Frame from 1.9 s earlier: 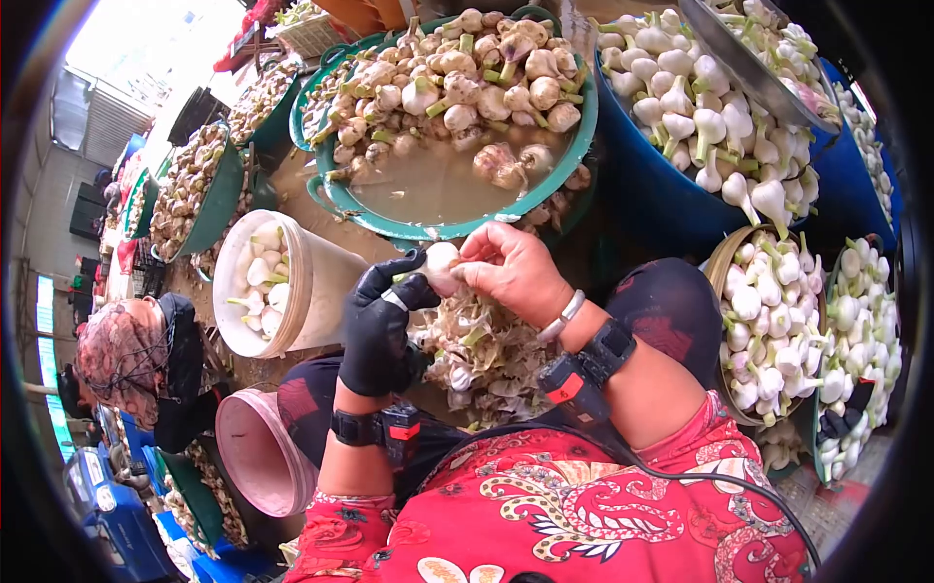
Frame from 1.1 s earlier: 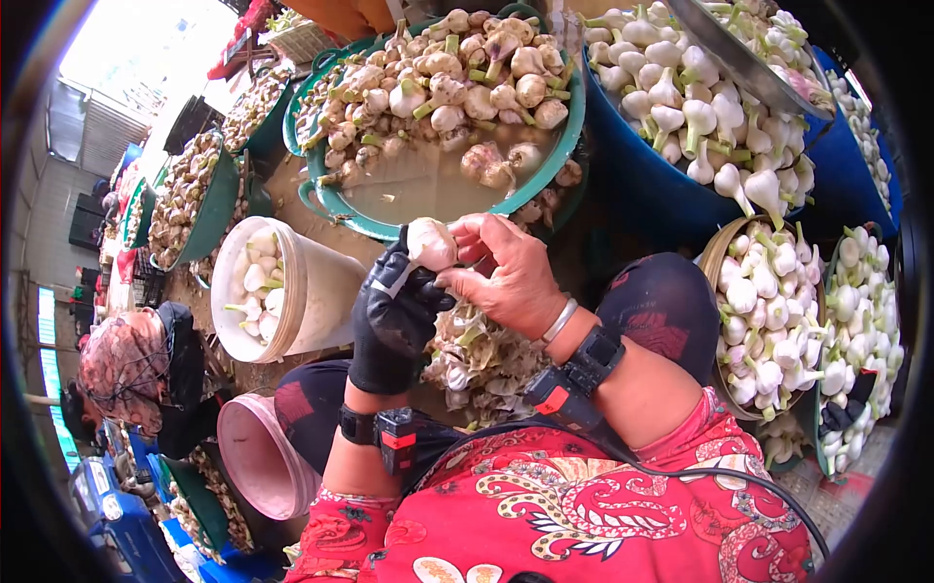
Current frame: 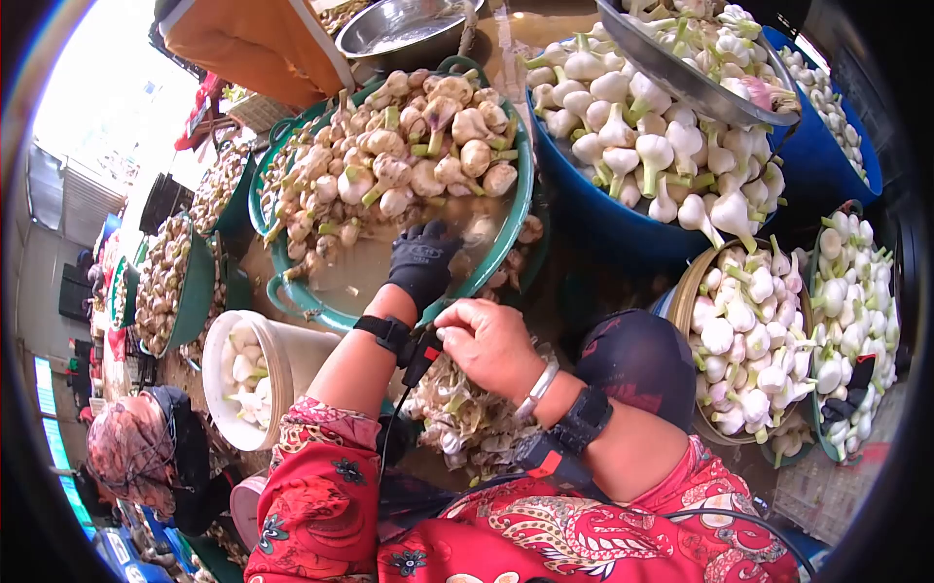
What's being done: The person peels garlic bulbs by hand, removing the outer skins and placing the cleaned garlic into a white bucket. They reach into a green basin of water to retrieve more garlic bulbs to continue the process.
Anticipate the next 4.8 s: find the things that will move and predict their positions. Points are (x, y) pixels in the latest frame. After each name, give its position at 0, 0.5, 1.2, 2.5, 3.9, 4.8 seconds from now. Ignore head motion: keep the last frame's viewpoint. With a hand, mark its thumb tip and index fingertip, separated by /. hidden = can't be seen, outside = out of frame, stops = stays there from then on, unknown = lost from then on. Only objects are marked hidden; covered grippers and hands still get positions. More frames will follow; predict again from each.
garlic bulb: (429, 282) (424, 320) (429, 345) (419, 411) (369, 375) hidden
left hand: (443, 269)/(460, 241) (394, 325)/(400, 313) (429, 403)/(422, 392) (382, 419)/(390, 379) (367, 397)/(368, 382) (301, 340)/(301, 317)
right hand: (447, 329)/(445, 321) (419, 357)/(420, 285) (450, 315)/(419, 326) (415, 382)/(396, 382) (445, 334)/(432, 336) (446, 402)/(441, 398)

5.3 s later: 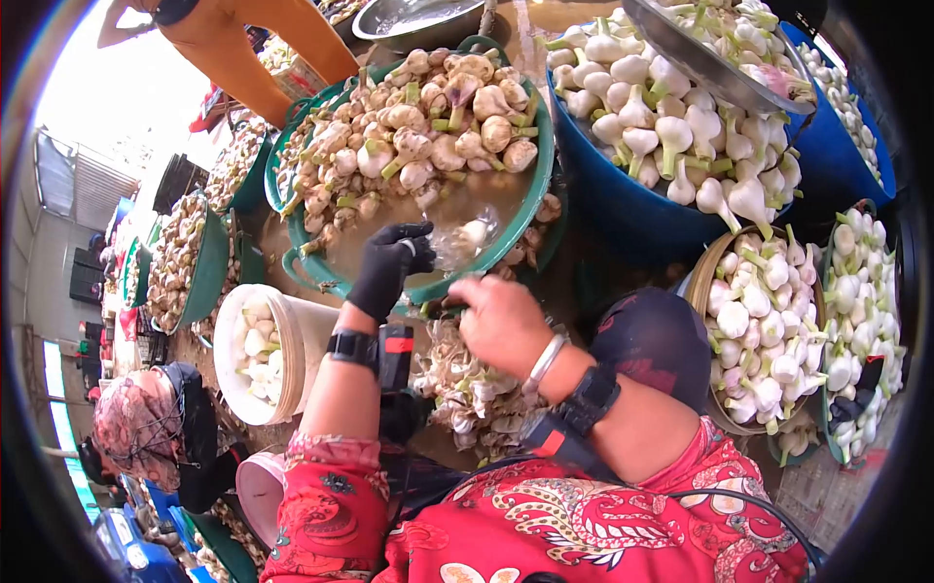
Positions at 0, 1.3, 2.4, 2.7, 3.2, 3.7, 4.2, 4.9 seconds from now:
garlic bulb: (454, 246) (384, 377) (398, 403) (405, 411) (374, 399) (381, 394) (241, 503) hidden
left hand: (423, 243)/(430, 227) (415, 370)/(400, 322) (444, 396)/(399, 335) (442, 411)/(407, 340) (378, 390)/(388, 339) (383, 377)/(394, 341) (212, 464)/(210, 453) (428, 157)/(413, 123)
right hand: (467, 318)/(458, 306) (428, 339)/(424, 336) (436, 373)/(429, 366) (447, 351)/(440, 352) (459, 321)/(457, 327) (468, 302)/(463, 299) (449, 324)/(445, 319) (460, 289)/(458, 279)

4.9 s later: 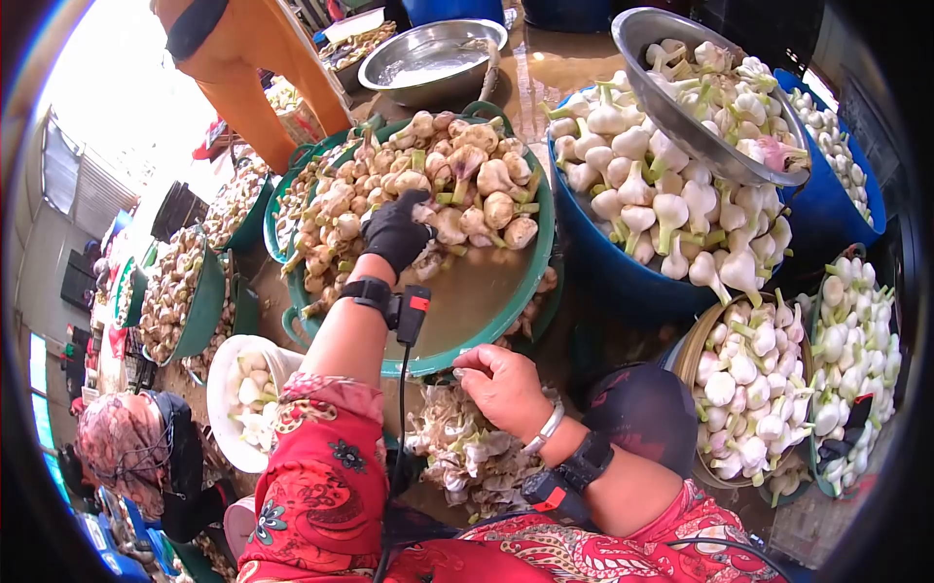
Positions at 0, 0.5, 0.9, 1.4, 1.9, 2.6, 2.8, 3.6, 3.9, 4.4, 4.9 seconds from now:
garlic bulb: (422, 214) (470, 377) (436, 408) (441, 404) (443, 404) (439, 446) (444, 458) (242, 396) hidden hidden hidden
garlic bulb: (417, 248) (417, 248) (417, 248) (417, 248) (417, 248) (417, 248) (417, 248) (417, 248) (417, 248) (456, 348) (439, 398)
left hand: (431, 233)/(418, 196) (400, 391)/(385, 353) (400, 407)/(410, 399) (403, 402)/(414, 394) (411, 414)/(419, 396) (413, 446)/(419, 420) (414, 448)/(422, 434) (238, 404)/(234, 389) (403, 307)/(390, 272) (449, 365)/(442, 327) (416, 412)/(422, 388)
right hand: (462, 372)/(459, 361) (466, 370)/(470, 352) (434, 434)/(435, 389) (441, 417)/(436, 385) (437, 412)/(430, 388) (437, 427)/(429, 431) (433, 418)/(420, 415) (455, 415)/(454, 402) (453, 390)/(452, 383) (455, 352)/(455, 332) (440, 432)/(425, 396)

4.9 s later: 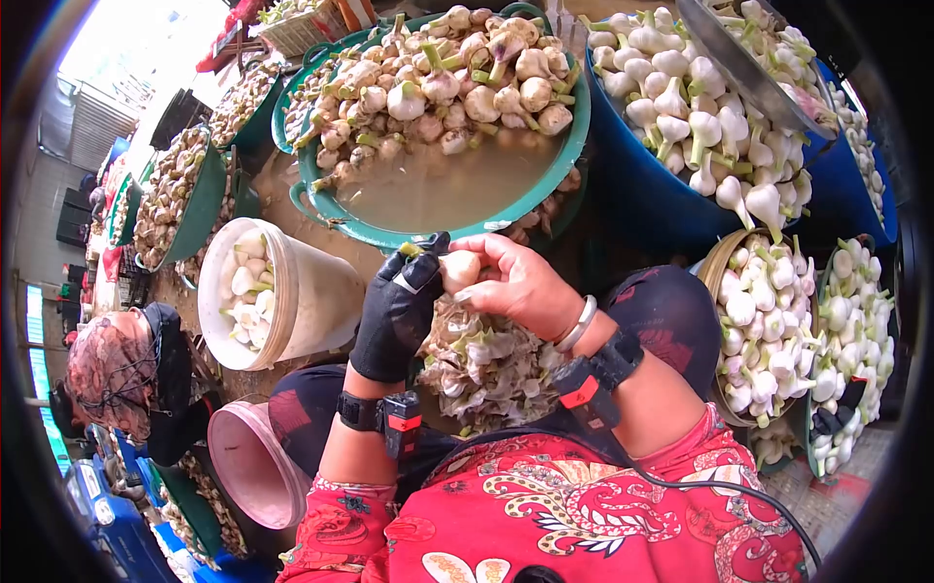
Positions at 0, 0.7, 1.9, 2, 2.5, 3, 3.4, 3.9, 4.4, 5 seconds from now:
garlic bulb: (460, 270) (466, 264) (441, 267) (446, 268) (449, 282) (236, 324) hidden hidden hidden hidden
left hand: (443, 269)/(450, 244) (437, 260)/(449, 254) (411, 267)/(417, 247) (413, 269)/(420, 249) (433, 265)/(435, 258) (216, 336)/(215, 316) (327, 253)/(324, 222) (441, 150)/(442, 142) (477, 150)/(463, 126) (490, 166)/(472, 148)
right hand: (467, 294)/(453, 253) (470, 262)/(458, 245) (477, 293)/(471, 270) (476, 277)/(468, 247) (464, 278)/(462, 260) (486, 301)/(487, 297) (479, 292)/(467, 274) (496, 224)/(497, 214) (484, 233)/(485, 229) (485, 232)/(490, 229)

